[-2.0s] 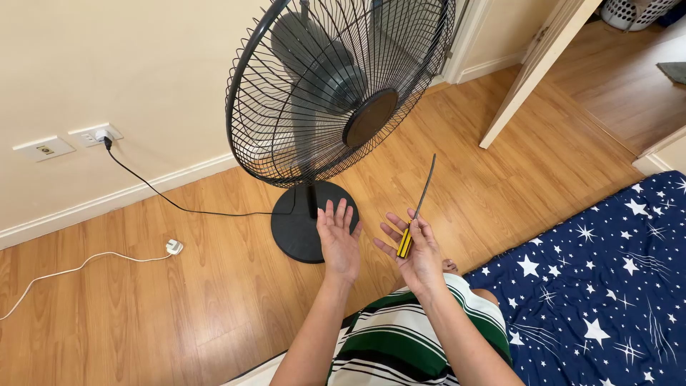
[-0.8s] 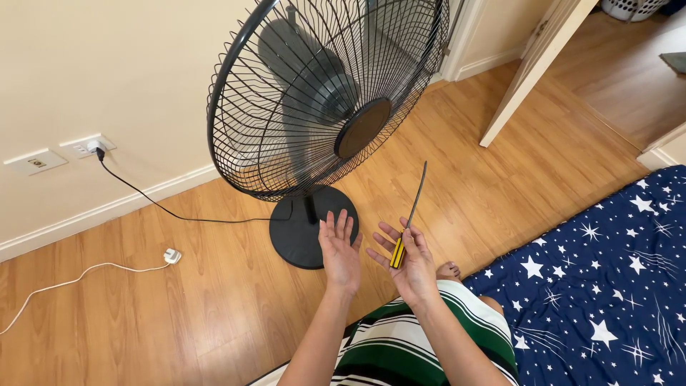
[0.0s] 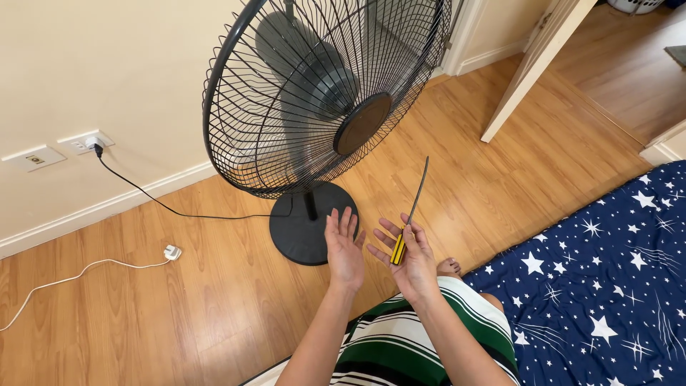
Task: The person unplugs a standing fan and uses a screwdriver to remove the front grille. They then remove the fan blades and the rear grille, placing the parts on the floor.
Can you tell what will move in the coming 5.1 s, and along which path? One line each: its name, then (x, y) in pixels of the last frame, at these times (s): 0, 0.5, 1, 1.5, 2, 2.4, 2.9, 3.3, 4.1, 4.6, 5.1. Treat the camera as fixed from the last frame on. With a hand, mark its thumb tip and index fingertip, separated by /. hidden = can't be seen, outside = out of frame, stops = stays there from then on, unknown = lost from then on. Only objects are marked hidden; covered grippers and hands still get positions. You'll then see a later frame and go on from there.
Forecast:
yellow and black screwdriver: (412, 214) (420, 219) (438, 231) (443, 216) (121, 326) (101, 302) (130, 260) (165, 297) (135, 323) (142, 253) (358, 241)
black power plug with white adapter: (95, 146) (95, 146) (95, 146) (95, 146) (95, 146) (95, 146) (95, 146) (106, 143) (189, 288) (163, 340) (163, 340)
left hand: (327, 224)/(336, 210) (326, 185)/(306, 177) (322, 179)/(311, 167) (296, 246)/(283, 236) (118, 356)/(135, 335) (108, 302)/(123, 297) (134, 259)/(147, 259) (174, 297)/(180, 292) (147, 324)/(152, 317) (155, 263)/(166, 256) (189, 207)/(189, 191)
right hand: (409, 227)/(401, 217) (420, 231)/(412, 220) (438, 241)/(430, 230) (414, 248)/(422, 227) (149, 342)/(145, 316) (165, 263)/(167, 248) (110, 170)/(133, 170) (91, 132)/(100, 145) (177, 255)/(182, 251) (166, 277)/(161, 255) (364, 281)/(360, 271)

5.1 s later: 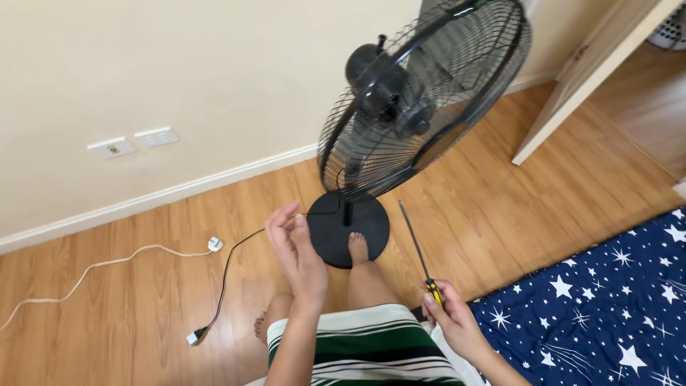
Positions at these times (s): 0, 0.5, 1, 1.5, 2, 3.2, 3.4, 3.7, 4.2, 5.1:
yellow and black screwdriver: (421, 261) (471, 276) (502, 188) (523, 42) (486, 49) (414, 27) (425, 26) (407, 55) (410, 54) (420, 38)
black standing fan: (381, 118) (367, 136) (343, 136) (345, 147) (338, 160) (293, 156) (297, 163) (290, 167) (287, 164) (299, 159)
black wire front grille: (442, 144) (401, 166) (363, 163) (364, 179) (352, 195) (292, 187) (295, 201) (295, 206) (292, 205) (302, 197)
black plastic grille retaining ring: (423, 96) (381, 112) (348, 106) (347, 129) (340, 147) (294, 137) (300, 152) (299, 163) (296, 160) (309, 145)
left hand: (298, 218)/(296, 204) (317, 185)/(307, 169) (346, 91)/(330, 57) (399, 43)/(391, 19) (371, 48)/(373, 37) (282, 36)/(285, 25) (283, 47)/(287, 36) (279, 47)/(284, 35) (285, 46)/(287, 37) (305, 47)/(306, 19)
right hand: (427, 300)/(421, 289) (473, 316)/(465, 305) (523, 218)/(526, 206) (563, 49)/(578, 39) (533, 54)/(542, 38) (459, 30)/(461, 4) (468, 22)/outside (442, 70)/(458, 38) (447, 70)/(458, 42) (455, 48)/(468, 27)

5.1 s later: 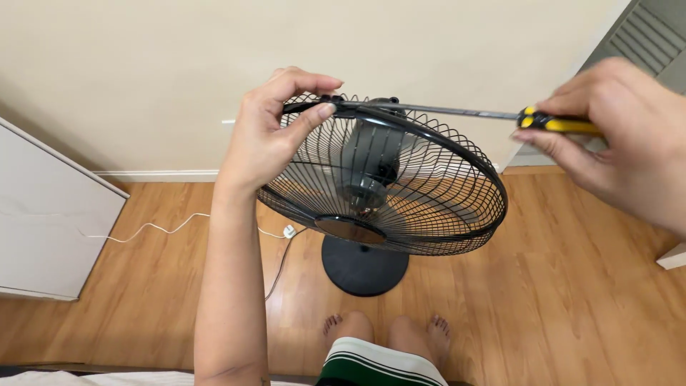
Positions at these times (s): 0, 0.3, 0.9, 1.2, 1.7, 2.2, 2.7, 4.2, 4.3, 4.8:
yellow and black screwdriver: (477, 113) (490, 116) (500, 98) (493, 97) (495, 114) (500, 99) (489, 112) (475, 103) (474, 100) (472, 111)
black standing fan: (368, 184) (350, 192) (329, 197) (326, 197) (324, 201) (332, 203) (341, 204) stops
black wire front grille: (349, 228) (336, 237) (312, 243) (311, 241) (307, 247) (315, 247) (325, 248) (330, 245) stops
black plastic grille retaining ring: (377, 175) (356, 179) (337, 186) (333, 182) (330, 187) (335, 187) (344, 186) (348, 182) stops
left hand: (333, 109)/(337, 83) (341, 111)/(334, 78) (342, 109)/(330, 73) (343, 109)/(332, 72) (345, 109)/(333, 76) (348, 107)/(337, 77) (352, 103)/(346, 79) (349, 102)/(336, 86) (349, 101)/(335, 84) (345, 95)/(330, 79)
right hand: (523, 132)/(547, 110) (540, 132)/(544, 118) (548, 119)/(568, 89) (535, 120)/(564, 95) (536, 129)/(567, 103) (547, 124)/(582, 104) (541, 132)/(576, 110) (535, 120)/(540, 89) (534, 119)/(543, 98) (533, 134)/(541, 109)

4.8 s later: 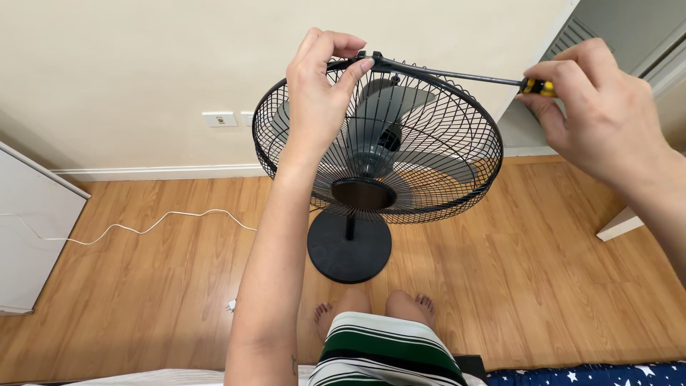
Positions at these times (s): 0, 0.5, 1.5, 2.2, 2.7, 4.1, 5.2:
yellow and black screwdriver: (480, 78) (479, 76) (493, 68) (490, 67) (481, 73) (485, 66) (480, 59)
left hand: (370, 62)/(359, 46) (368, 63)/(358, 42) (368, 64)/(358, 51) (384, 67)/(365, 55) (382, 65)/(361, 55) (382, 60)/(369, 44) (382, 59)/(378, 47)
right hand: (531, 97)/(539, 74) (528, 96)/(532, 75) (550, 87)/(553, 82) (537, 87)/(547, 63) (528, 96)/(546, 69) (533, 92)/(538, 56) (529, 76)/(530, 56)

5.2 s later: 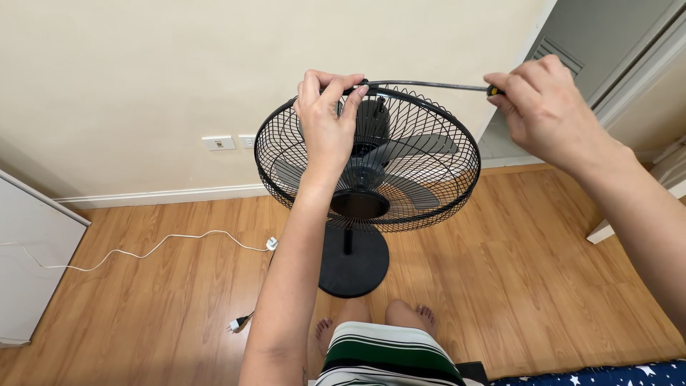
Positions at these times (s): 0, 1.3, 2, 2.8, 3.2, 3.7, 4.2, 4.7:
yellow and black screwdriver: (450, 86) (454, 89) (456, 92) (456, 93) (456, 96) (453, 104) (476, 112) (474, 129)
left hand: (366, 89)/(362, 79) (366, 87)/(362, 78) (371, 92)/(362, 83) (372, 91)/(364, 84) (369, 94)/(362, 86) (370, 93)/(363, 83) (367, 97)/(354, 78) (364, 96)/(349, 90)
right hand: (493, 99)/(492, 82) (491, 102)/(479, 83) (486, 100)/(481, 83) (480, 111)/(478, 92) (483, 105)/(476, 93) (464, 128)/(473, 109) (471, 141)/(473, 128) (476, 144)/(483, 140)

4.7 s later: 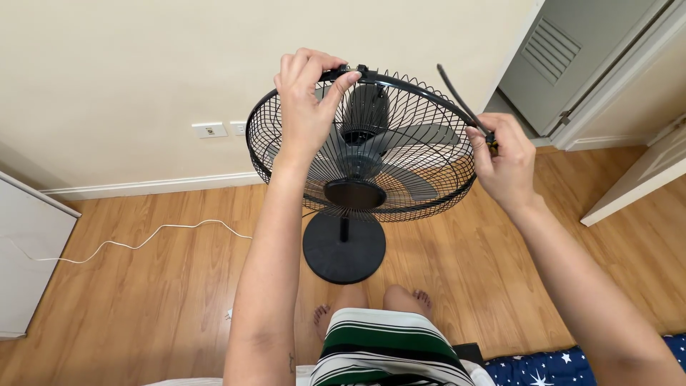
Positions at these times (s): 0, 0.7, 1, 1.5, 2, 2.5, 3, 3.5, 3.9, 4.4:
yellow and black screwdriver: (469, 113) (469, 150) (468, 155) (478, 148) (474, 167) (484, 185) (511, 220) (624, 373) outside (566, 270)
black wire front grille: (355, 193) (355, 193) (356, 193) (356, 198) (366, 190) (359, 199) (395, 270) (491, 272) (569, 294) (528, 265)
black plastic grille retaining ring: (362, 143) (363, 147) (363, 147) (360, 163) (345, 186) (349, 187) (338, 263) (301, 314) (439, 287) (482, 278)
left hand: (358, 77)/(342, 71) (356, 74)/(340, 69) (358, 76)/(341, 73) (341, 65)/(330, 67) (326, 56)/(324, 68) (306, 80)/(310, 85) (295, 175)/(288, 189) (288, 266)/(273, 274) (447, 362)/(416, 316) (508, 301)/(499, 288)
right hand: (471, 128)/(478, 125) (470, 137)/(479, 131) (466, 133)/(476, 118) (466, 131)/(481, 114) (450, 171)/(489, 150) (450, 194)/(479, 169) (484, 256)/(503, 234) (600, 349)/(639, 328) (671, 376)/outside (563, 287)/(594, 279)

